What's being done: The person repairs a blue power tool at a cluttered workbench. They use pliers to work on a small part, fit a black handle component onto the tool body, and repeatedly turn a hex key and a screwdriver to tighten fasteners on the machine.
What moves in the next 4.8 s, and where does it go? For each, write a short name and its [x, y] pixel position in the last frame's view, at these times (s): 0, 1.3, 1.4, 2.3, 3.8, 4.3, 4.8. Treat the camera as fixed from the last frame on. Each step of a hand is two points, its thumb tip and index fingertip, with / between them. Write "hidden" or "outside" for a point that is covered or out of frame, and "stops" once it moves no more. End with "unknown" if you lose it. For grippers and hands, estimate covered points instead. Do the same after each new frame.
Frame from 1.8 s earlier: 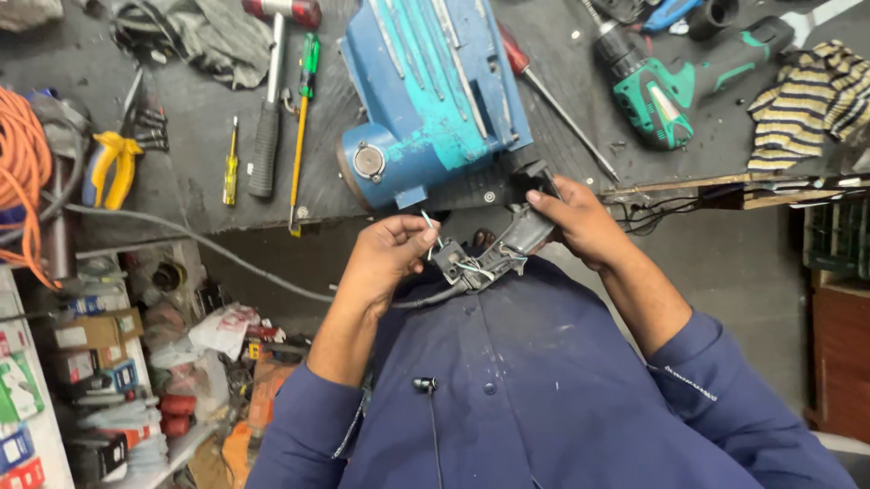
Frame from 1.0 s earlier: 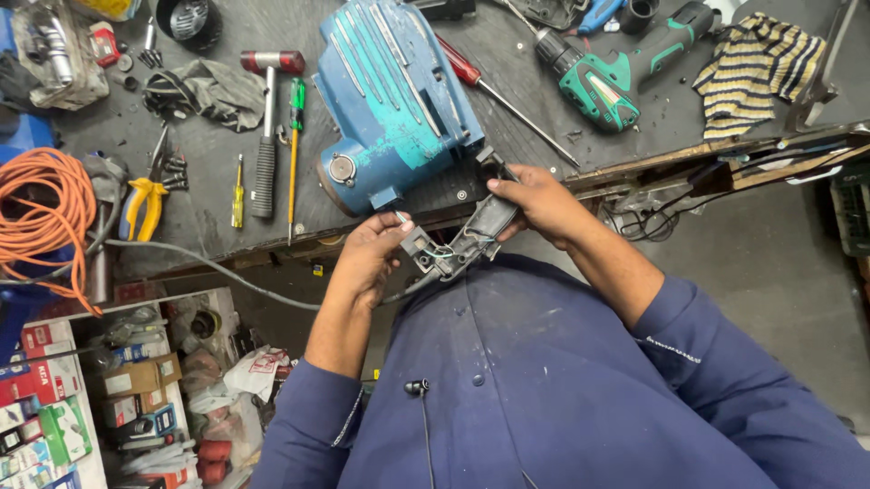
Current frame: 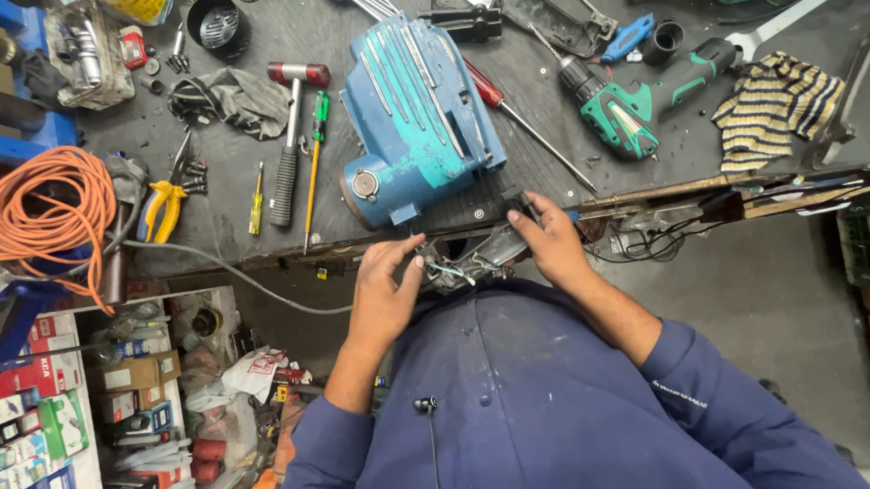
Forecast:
blue power tool body: [419, 120] [419, 120] [419, 120] [419, 120] [381, 120] [314, 62] [246, 73]
black handle with wires: [487, 251] [488, 230] [479, 227] [416, 234] [446, 217] [344, 136] [195, 175]
right hand: [511, 212]/[507, 195] [496, 193]/[498, 178] [497, 196]/[490, 185] [446, 205]/[470, 179] [464, 144]/[458, 159] [305, 66]/[361, 106] [139, 98]/[244, 119]

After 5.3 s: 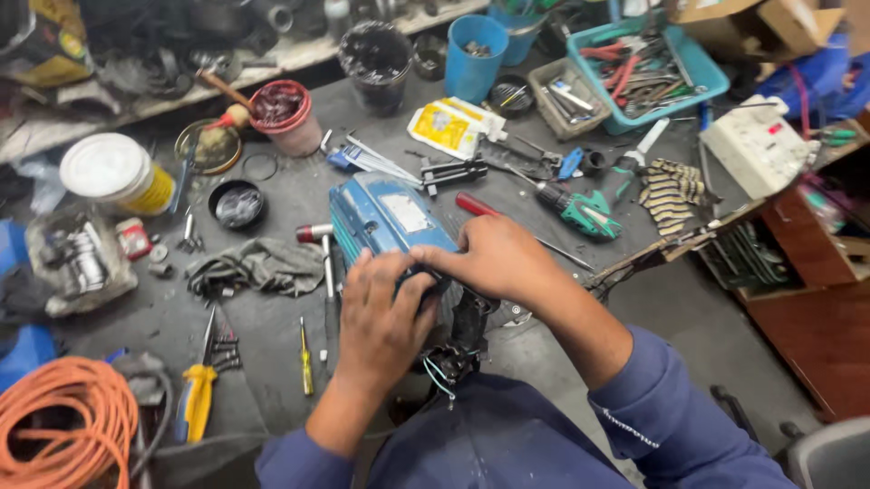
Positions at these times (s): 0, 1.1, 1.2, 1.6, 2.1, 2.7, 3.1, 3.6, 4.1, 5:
blue power tool body: [387, 231] [423, 222] [419, 223] [400, 225] [396, 227] [393, 229] [395, 224] [408, 215] [410, 209] [418, 219]
black handle with wires: [466, 330] [543, 303] [534, 309] [477, 348] [440, 353] [427, 346] [437, 342] [495, 290] [515, 296] [467, 307]
left hand: [430, 303]/[421, 279] [526, 298]/[535, 280] [509, 291]/[517, 275] [441, 286]/[447, 272] [420, 290]/[430, 274] [387, 297]/[391, 269] [412, 277]/[406, 253] [449, 243]/[457, 219] [471, 252]/[478, 221] [196, 236]/[182, 224]
right hand: [420, 261]/[478, 271] [507, 237]/[515, 253] [506, 238]/[505, 254] [480, 266]/[478, 271] [461, 306]/[452, 285] [390, 281]/[385, 259] [419, 223]/[377, 232] [482, 221]/[483, 189] [499, 242]/[492, 216] [465, 244]/[446, 229]

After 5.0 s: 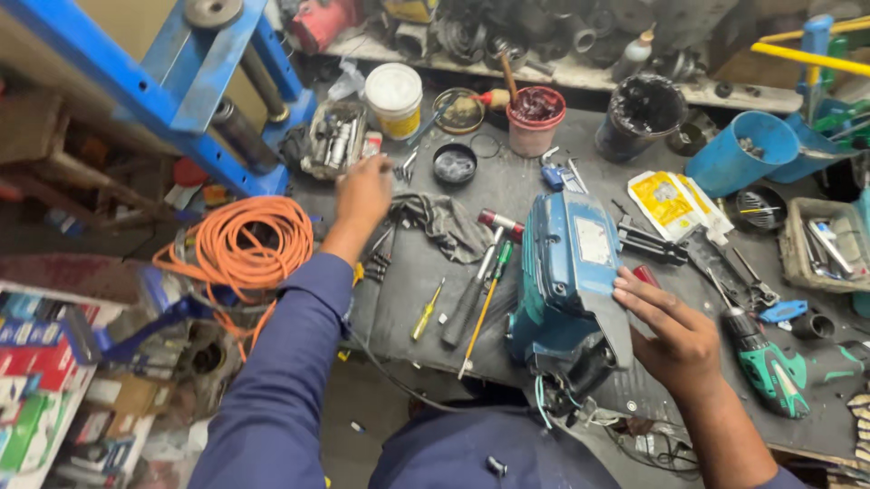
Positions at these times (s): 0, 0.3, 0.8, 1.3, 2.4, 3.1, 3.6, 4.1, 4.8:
blue power tool body: [571, 265] [556, 252] [562, 269] [637, 281] [624, 304] [678, 274] [683, 270] [687, 265] [671, 276]
black handle with wires: [585, 374] [571, 364] [574, 384] [634, 397] [631, 383] hidden hidden hidden [644, 388]
dark hex bolt: hidden hidden hidden [625, 356] [685, 429] [688, 337] [681, 330] hidden hidden
left hand: [400, 168]/[397, 154] [394, 158]/[389, 150] [410, 188]/[404, 179] [620, 362]/[613, 365] [690, 438]/[685, 457] [690, 340]/[691, 357] [684, 335]/[678, 348] [679, 339]/[677, 333] [576, 391]/[571, 380]
right hand: [620, 316]/[615, 290] [610, 305]/[603, 279] [610, 320]/[608, 297] [650, 329]/[665, 310] [664, 327]/[667, 314] [678, 329]/[678, 302] [677, 328]/[680, 301] [677, 328]/[682, 301] [667, 324]/[674, 301]

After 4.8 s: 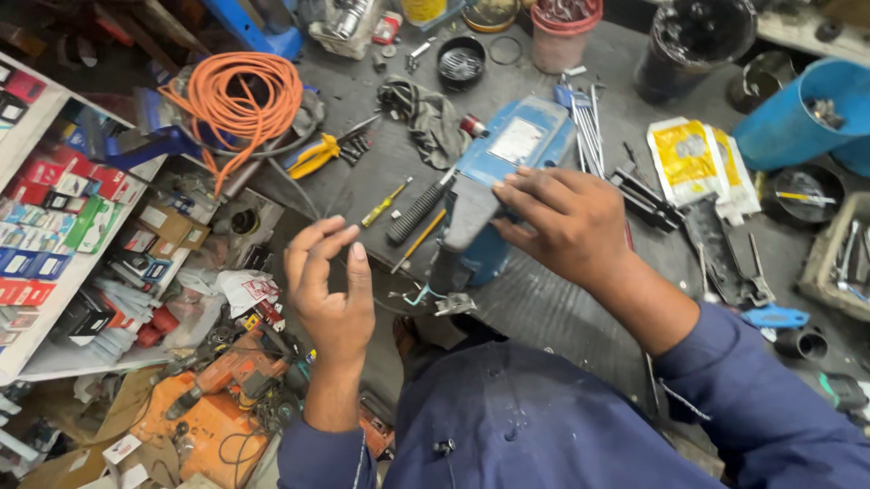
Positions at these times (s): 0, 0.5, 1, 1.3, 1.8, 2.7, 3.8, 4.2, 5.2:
blue power tool body: [514, 163] [493, 142] [462, 127] [421, 119] [397, 125] [476, 121] [419, 163] [434, 176] [475, 140]
black handle with wires: [442, 272] [430, 263] [395, 246] [354, 240] [339, 240] [402, 232] [362, 267] [377, 272] [407, 242]
left hand: [362, 247]/[354, 231] [435, 217]/[454, 175] [405, 169]/[431, 163] [377, 163]/[399, 153] [368, 168]/[385, 153] [427, 165]/[447, 154] [382, 187]/[402, 179] [391, 192]/[415, 185] [413, 165]/[435, 160]
right hand: [502, 221]/[501, 189] [482, 213]/[484, 178] [433, 214]/[449, 180] [403, 205]/[407, 191] [419, 212]/[427, 220] [564, 59]/[582, 52] [402, 342]/[399, 357] [431, 346]/[426, 361] [557, 82]/[572, 77]

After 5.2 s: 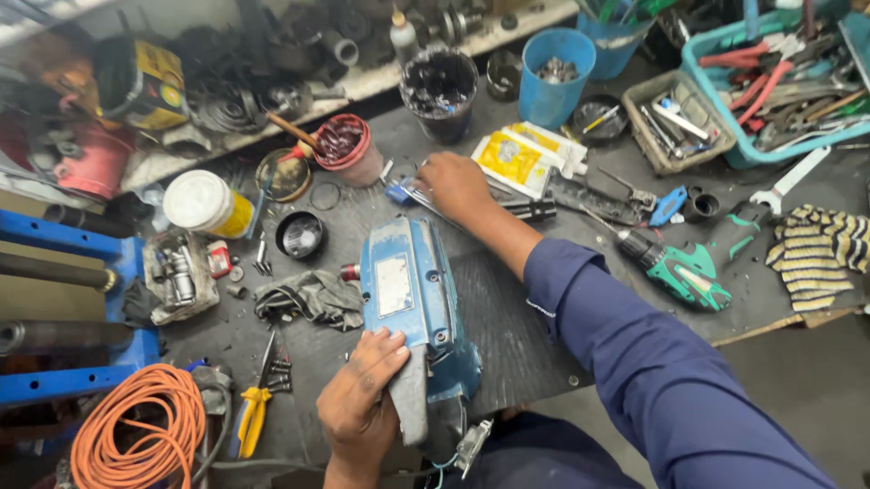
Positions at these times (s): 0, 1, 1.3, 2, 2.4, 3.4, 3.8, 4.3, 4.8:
black handle with wires: [446, 435] [450, 456] [454, 455] [453, 458] [444, 466] [441, 458] [442, 463] [442, 466] [423, 438]
left hand: [384, 363]/[401, 348] [391, 400]/[406, 384] [396, 406]/[412, 392] [397, 410]/[412, 395] [392, 406]/[413, 393] [392, 412]/[413, 394] [387, 422]/[407, 399] [387, 418]/[401, 399] outside
right hand: [412, 187]/[418, 173] outside outside outside outside outside outside outside outside

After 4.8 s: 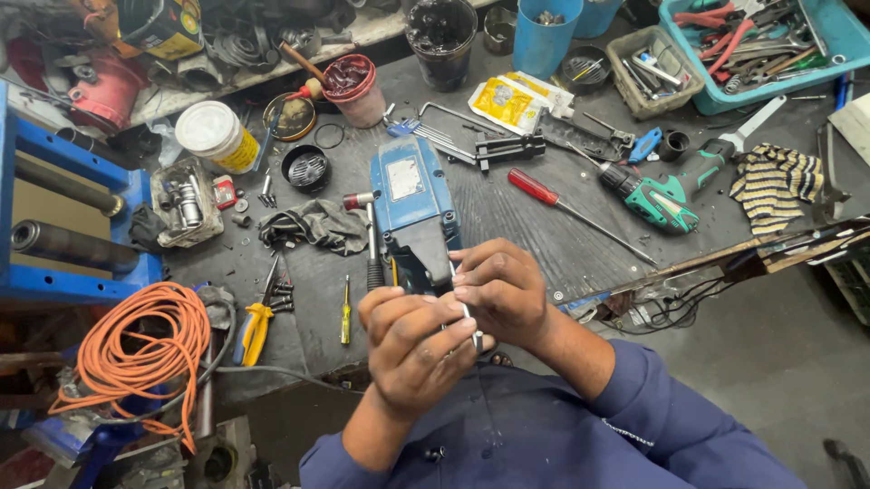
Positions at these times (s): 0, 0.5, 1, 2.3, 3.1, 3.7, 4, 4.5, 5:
slimmer silver hex key: [464, 302] [462, 296] [467, 295] [476, 301] [512, 419] outside outside [392, 471] [409, 437]
dark hex bolt: hidden hidden hidden hidden hidden hidden hidden [321, 381] [354, 393]
left hand: [471, 325]/[462, 326] [481, 322]/[492, 315] [483, 321]/[495, 313] [451, 297]/[469, 280] [224, 200]/[219, 200] [205, 219]/[212, 212] [207, 208]/[205, 200] [312, 376]/[323, 374] [353, 386]/[362, 388]
right hand: [437, 298]/[460, 291] [458, 301]/[457, 287] [456, 294]/[460, 285] [460, 284]/[469, 276] [491, 402]/[512, 402] outside outside/[447, 487] outside [423, 469]/[428, 459]

